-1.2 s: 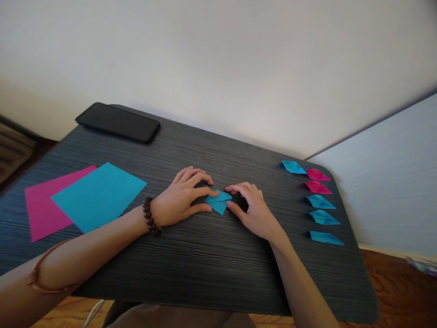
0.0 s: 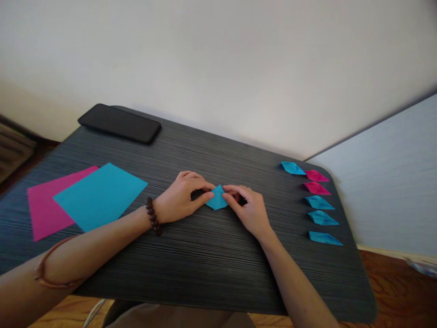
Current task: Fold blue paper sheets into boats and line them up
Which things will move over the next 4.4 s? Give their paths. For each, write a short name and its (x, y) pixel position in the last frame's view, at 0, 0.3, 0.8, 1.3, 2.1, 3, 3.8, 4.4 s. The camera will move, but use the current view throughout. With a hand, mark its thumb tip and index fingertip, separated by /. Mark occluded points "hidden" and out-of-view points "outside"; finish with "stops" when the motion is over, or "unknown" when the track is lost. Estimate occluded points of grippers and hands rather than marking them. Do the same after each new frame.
left hand: (212, 196)/(217, 191) (210, 196)/(210, 194) (204, 200)/(213, 199) (202, 206)/(210, 203) (200, 213)/(213, 204) (213, 204)/(216, 190) (216, 198)/(217, 205) (217, 207)/(214, 206)
right hand: (225, 196)/(223, 190) (220, 203)/(218, 195) (225, 204)/(214, 200) (223, 207)/(213, 203) (226, 207)/(216, 200) (223, 204)/(223, 199) (229, 200)/(226, 203) (225, 207)/(223, 213)

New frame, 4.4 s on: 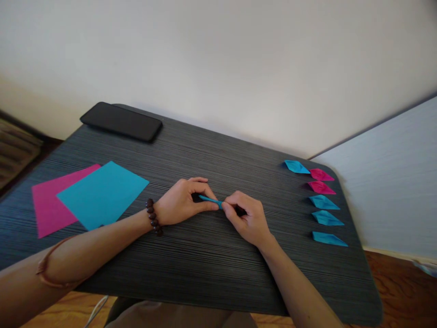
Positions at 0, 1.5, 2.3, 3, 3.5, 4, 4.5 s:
blue folded paper boat: (213, 200) (219, 202) (218, 201) (218, 205) (218, 204) (222, 186) (215, 189)
left hand: (218, 207)/(215, 206) (216, 200)/(214, 208) (216, 201)/(218, 198) (217, 203)/(218, 203) (215, 200)/(221, 205) (215, 185)/(215, 180) (218, 191)/(224, 190)
right hand: (226, 206)/(224, 212) (228, 203)/(234, 215) (228, 202)/(226, 210) (223, 204)/(228, 217) (226, 202)/(226, 216) (230, 198)/(223, 187) (220, 205)/(218, 193)

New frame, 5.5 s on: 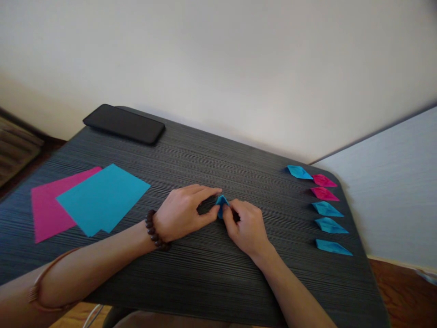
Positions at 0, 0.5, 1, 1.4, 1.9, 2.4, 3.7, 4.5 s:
left hand: (217, 206)/(221, 194) (210, 204)/(200, 213) (215, 203)/(201, 210) (214, 203)/(201, 209) (216, 206)/(206, 209) (214, 206)/(219, 190) (212, 205)/(220, 194) (217, 204)/(221, 190)
right hand: (226, 208)/(229, 219) (226, 207)/(229, 220) (223, 210)/(228, 222) (221, 213)/(227, 225) (223, 208)/(228, 222) (222, 205)/(225, 218) (219, 211)/(222, 218) (229, 206)/(221, 199)

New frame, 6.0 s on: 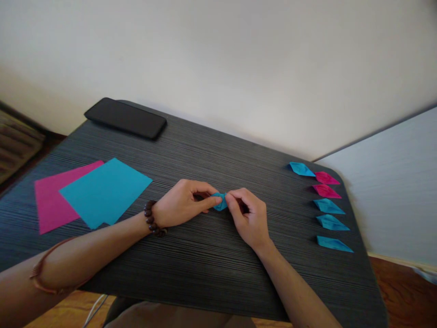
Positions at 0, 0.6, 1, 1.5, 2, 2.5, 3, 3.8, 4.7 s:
left hand: (222, 201)/(221, 204) (223, 206)/(222, 203) (222, 212)/(215, 212) (224, 210)/(222, 205) (223, 206)/(218, 212) (221, 198)/(219, 202) (220, 194)/(218, 198) (222, 196)/(220, 200) (222, 197)/(222, 196)
right hand: (227, 199)/(225, 203) (228, 200)/(225, 204) (225, 202)/(223, 204) (229, 198)/(227, 204) (226, 199)/(226, 206) (224, 203)/(225, 208) (221, 206)/(224, 213) (218, 208)/(222, 217) (227, 199)/(224, 198)

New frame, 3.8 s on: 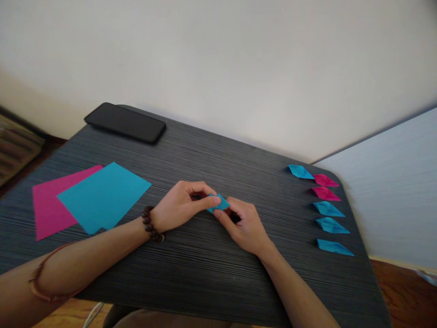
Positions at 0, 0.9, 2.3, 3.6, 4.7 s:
blue folded paper boat: (219, 203) (218, 209) (223, 189) (221, 195) (219, 195)
left hand: (222, 200)/(219, 204) (221, 201)/(221, 200) (210, 180)/(209, 182) (215, 201)/(213, 198) (211, 199)/(214, 199)
right hand: (217, 212)/(222, 221) (226, 203)/(223, 202) (236, 199)/(236, 199) (230, 202)/(225, 201) (229, 203)/(223, 202)

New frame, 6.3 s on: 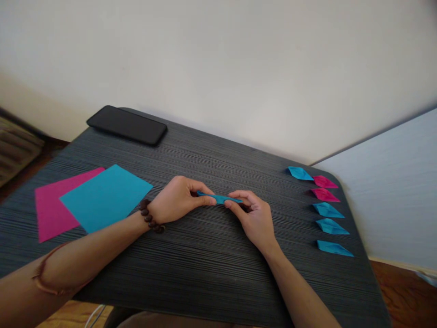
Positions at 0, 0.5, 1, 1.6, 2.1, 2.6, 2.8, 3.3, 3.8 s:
left hand: (217, 201)/(217, 200) (211, 195)/(216, 193) (214, 205)/(215, 205) (209, 203)/(211, 201) (210, 204)/(215, 197) (213, 207)/(220, 199) (213, 206)/(220, 199) (213, 206)/(220, 201) (214, 205)/(215, 210)
right hand: (228, 202)/(229, 198) (229, 203)/(226, 200) (223, 206)/(225, 204) (226, 207)/(233, 211) (221, 213)/(222, 202) (220, 211)/(221, 201) (220, 211)/(222, 199) (224, 207)/(219, 203) (223, 208)/(220, 208)

